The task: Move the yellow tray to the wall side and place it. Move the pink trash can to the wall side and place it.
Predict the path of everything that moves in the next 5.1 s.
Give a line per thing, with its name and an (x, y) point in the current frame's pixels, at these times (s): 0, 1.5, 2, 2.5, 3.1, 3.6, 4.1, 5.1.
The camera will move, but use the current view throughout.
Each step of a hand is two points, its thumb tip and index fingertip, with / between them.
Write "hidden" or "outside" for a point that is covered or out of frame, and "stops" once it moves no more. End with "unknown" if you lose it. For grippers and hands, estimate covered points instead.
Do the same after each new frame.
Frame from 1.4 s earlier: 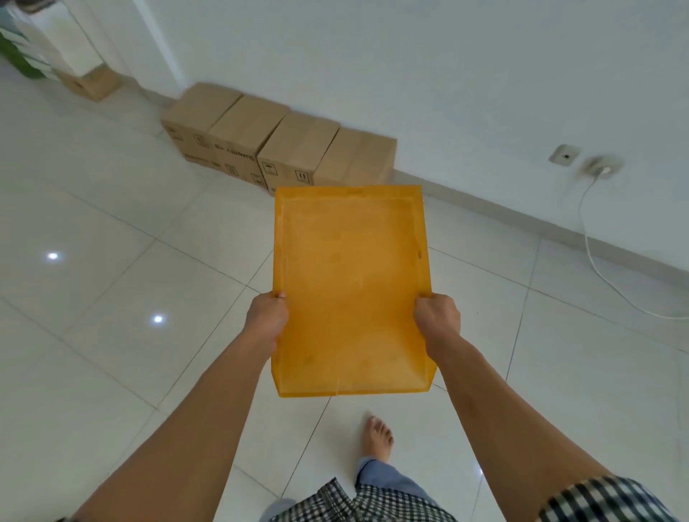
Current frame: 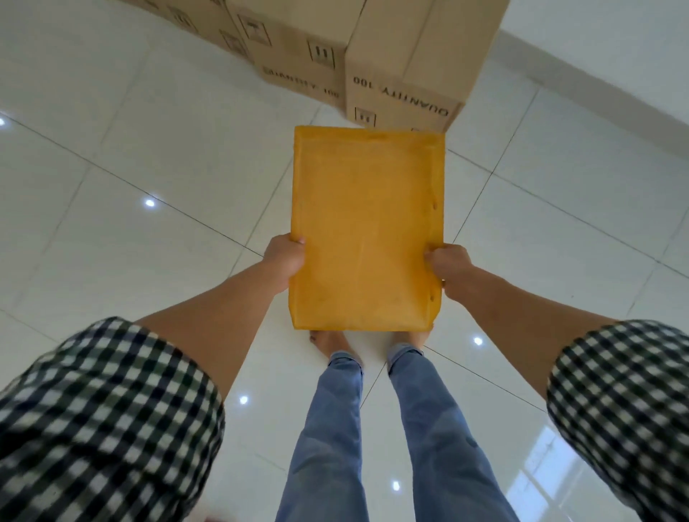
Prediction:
left hand: (299, 235)/(295, 238) (342, 237)/(334, 232) (345, 241)/(326, 224) (325, 241)/(290, 203) (87, 470)/(18, 450) outside outside outside
right hand: (427, 256)/(432, 250) (405, 231)/(418, 225) (416, 246)/(445, 215) (419, 232)/(465, 177) (188, 357)/(190, 234) outside outside outside

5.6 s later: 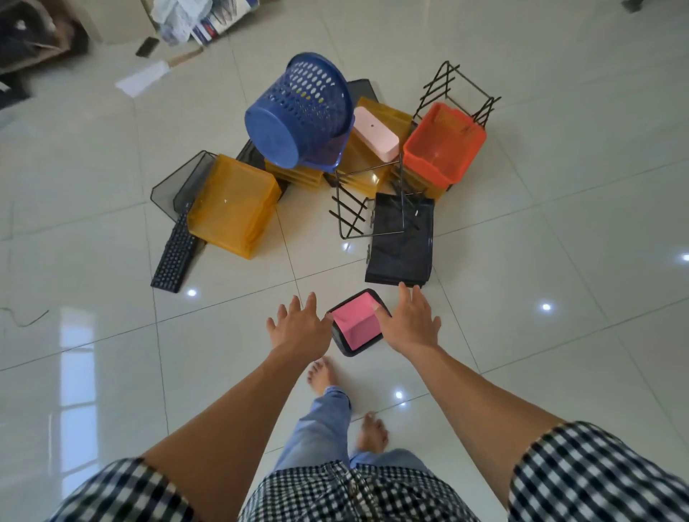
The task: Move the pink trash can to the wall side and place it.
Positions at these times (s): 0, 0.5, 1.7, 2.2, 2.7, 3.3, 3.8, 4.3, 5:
pink trash can with black rim: (357, 322) (357, 322) (360, 324) (363, 312) (381, 273) (455, 226) (497, 234) (500, 450) outside
left hand: (328, 309)/(309, 289) (335, 308)/(321, 296) (337, 305)/(329, 320) (338, 297)/(323, 303) (356, 246)/(323, 248) (449, 181)/(402, 178) (514, 194)/(506, 173) (546, 451)/(572, 417) outside
right hand: (377, 302)/(403, 283) (375, 290)/(395, 279) (369, 299)/(380, 304) (376, 283)/(387, 291) (411, 236)/(414, 253) (514, 187)/(503, 218) (579, 230)/(552, 263) outside outside

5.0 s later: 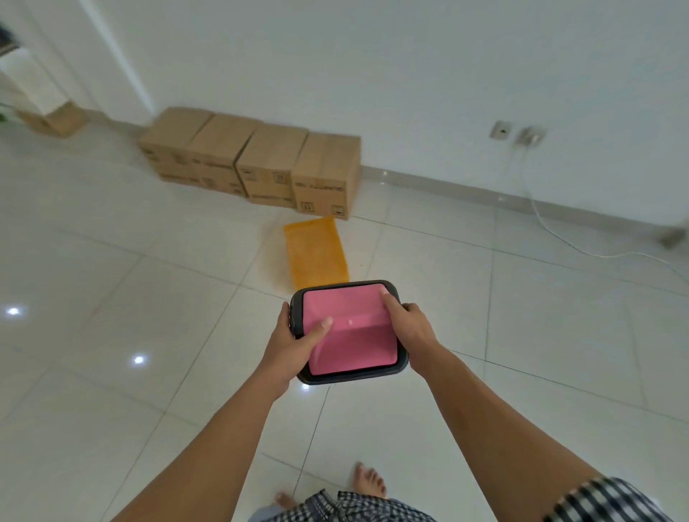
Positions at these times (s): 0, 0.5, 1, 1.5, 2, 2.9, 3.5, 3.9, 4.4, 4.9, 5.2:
pink trash can with black rim: (349, 332) (407, 294) (378, 235) (382, 196) (397, 188) (376, 228) (366, 223) (364, 218) stops
left hand: (332, 319)/(306, 304) (397, 273)/(375, 255) (368, 214)/(352, 194) (374, 176)/(362, 164) (388, 173)/(375, 178) (367, 216)/(358, 222) (362, 214)/(352, 220) (360, 212)/(350, 217) (372, 195)/(364, 193) (401, 160)/(386, 154) (419, 152)/(405, 146)
right hand: (385, 287)/(392, 310) (445, 265)/(445, 292) (414, 217)/(417, 247) (411, 182)/(414, 208) (413, 172)/(422, 190) (387, 216)/(394, 228) (375, 211)/(383, 221) (372, 208)/(378, 216) (379, 188)/(389, 192) (412, 158)/(429, 157) (430, 149)/(453, 152)

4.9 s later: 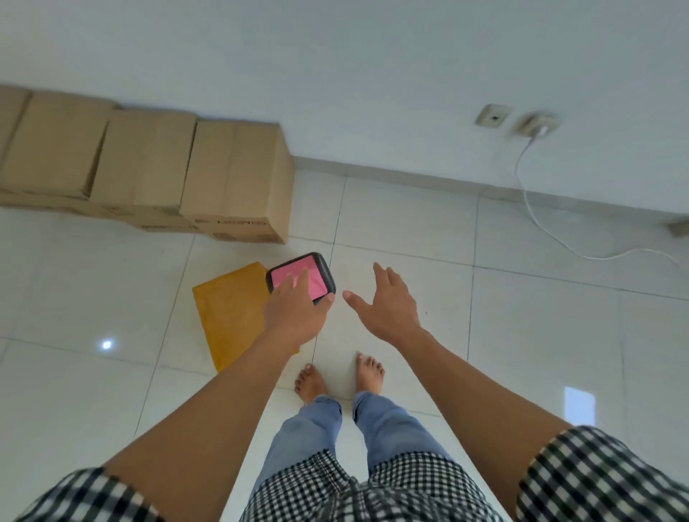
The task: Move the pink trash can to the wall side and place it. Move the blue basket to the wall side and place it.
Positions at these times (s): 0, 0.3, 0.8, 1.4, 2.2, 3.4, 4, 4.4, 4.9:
left hand: (328, 292)/(303, 264) (358, 293)/(334, 260) (405, 399)/(412, 344) outside outside outside unknown
right hand: (347, 290)/(380, 261) (378, 291)/(420, 269) (423, 414)/(477, 425) outside outside outside unknown

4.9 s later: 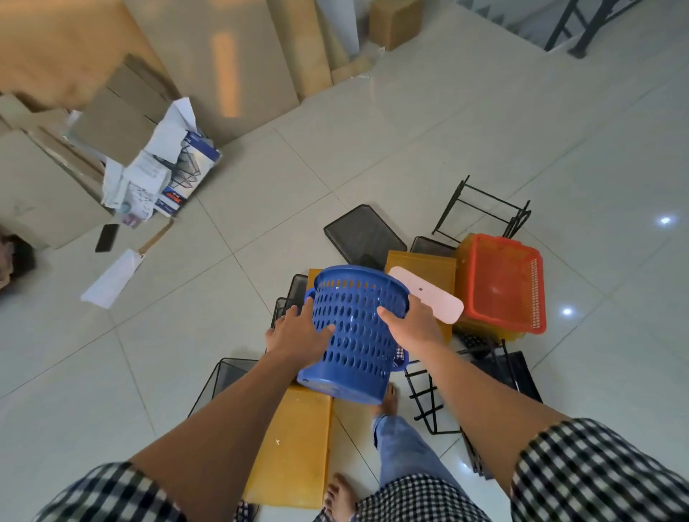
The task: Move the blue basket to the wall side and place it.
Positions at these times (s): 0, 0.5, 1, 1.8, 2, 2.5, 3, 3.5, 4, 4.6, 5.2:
round blue perforated basket: (354, 333) (354, 335) (353, 350) (353, 307) (356, 291) (440, 354) outside outside outside outside hidden
left hand: (332, 323)/(308, 294) (340, 261)/(317, 258) (335, 263)/(322, 279) (323, 280)/(302, 277) (316, 312)/(293, 297) (363, 423)/(339, 378) outside outside outside outside unknown
right hand: (378, 306)/(404, 298) (397, 264)/(413, 279) (390, 275)/(398, 296) (387, 287)/(418, 286) (401, 313)/(418, 301) (512, 449)/(542, 446) outside outside unknown

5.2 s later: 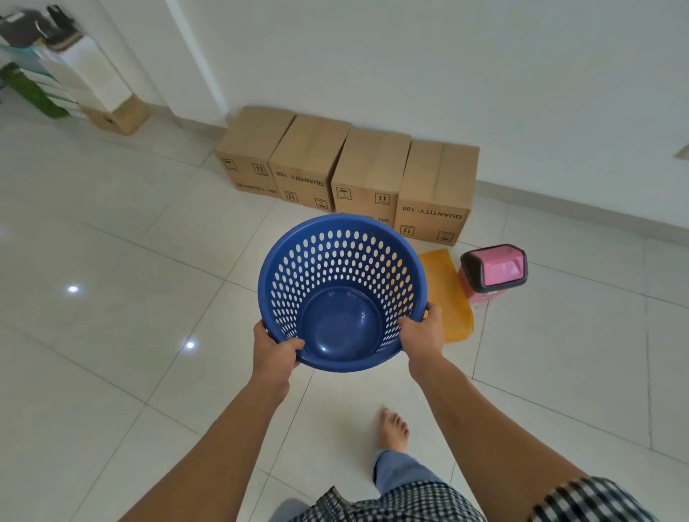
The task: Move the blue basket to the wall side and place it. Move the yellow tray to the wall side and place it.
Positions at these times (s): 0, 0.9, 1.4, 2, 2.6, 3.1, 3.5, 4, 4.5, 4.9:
round blue perforated basket: (342, 293) (330, 217) (341, 229) (349, 241) (354, 244) (351, 239) (347, 239) (347, 239) (347, 239) hidden
left hand: (303, 341)/(280, 317) (293, 228)/(282, 224) (306, 235)/(302, 235) (321, 261)/(315, 257) (334, 261)/(328, 263) (335, 253)/(329, 249) (309, 244)/(298, 233) (247, 248)/(225, 245) (196, 341)/(160, 363) outside
right hand: (404, 321)/(417, 305) (373, 239)/(385, 232) (378, 246)/(386, 242) (380, 262)/(387, 255) (385, 264)/(388, 262) (369, 263)/(384, 259) (352, 247)/(366, 230) (286, 229)/(304, 212) (217, 299)/(216, 267) (163, 521)/(139, 469)

